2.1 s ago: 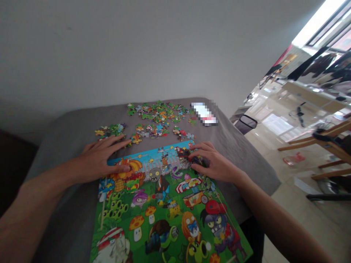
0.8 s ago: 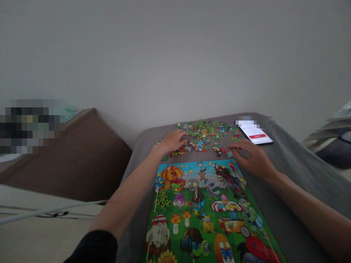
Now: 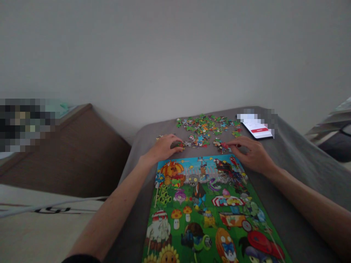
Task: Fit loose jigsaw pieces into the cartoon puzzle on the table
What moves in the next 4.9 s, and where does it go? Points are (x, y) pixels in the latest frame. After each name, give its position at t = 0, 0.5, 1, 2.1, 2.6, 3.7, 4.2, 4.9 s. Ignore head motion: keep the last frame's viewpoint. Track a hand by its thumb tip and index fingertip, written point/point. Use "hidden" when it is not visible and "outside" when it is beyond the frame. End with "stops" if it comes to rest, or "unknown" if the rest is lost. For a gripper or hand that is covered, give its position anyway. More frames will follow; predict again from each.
green jigsaw piece with pea-pod pattern: hidden (162, 142) (168, 144) (178, 161) (180, 166) (174, 182) (167, 194) (169, 192)
left hand: (181, 146)/(181, 142) (158, 145)/(161, 142) (172, 144)/(171, 140) (178, 163)/(179, 162) (181, 169)/(187, 161) (172, 181)/(176, 183) (164, 193)/(164, 195) (167, 190)/(167, 191)
right hand: (231, 146)/(225, 147) (230, 147)/(224, 147) (233, 145)/(227, 146) (237, 142)/(231, 142) (237, 143)/(231, 143) (236, 146)/(231, 147) (234, 147)/(228, 149) (235, 147)/(228, 150)

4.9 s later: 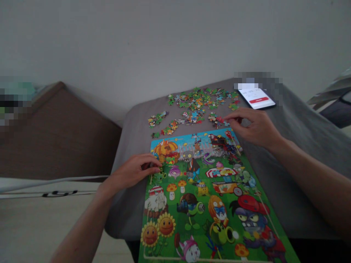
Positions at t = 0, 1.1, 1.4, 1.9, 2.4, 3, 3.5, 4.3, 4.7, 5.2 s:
green jigsaw piece with pea-pod pattern: (163, 170) (157, 173) (158, 174) (157, 175) (159, 174) (158, 174) (157, 173) stops
left hand: (161, 168)/(160, 169) (161, 179)/(158, 168) (156, 183)/(157, 172) (155, 186)/(157, 174) (154, 180)/(160, 174) (157, 182)/(158, 180) (157, 181)/(156, 176) (156, 175)/(154, 175) (156, 176)/(155, 177) (156, 173)/(156, 174)
right hand: (230, 120)/(222, 123) (229, 122)/(222, 124) (228, 122)/(221, 124) (226, 122)/(221, 125) (228, 122)/(222, 124) (228, 123)/(222, 124) (229, 123)/(222, 125) (235, 119)/(228, 120) (237, 118)/(232, 117) (243, 113)/(238, 112)

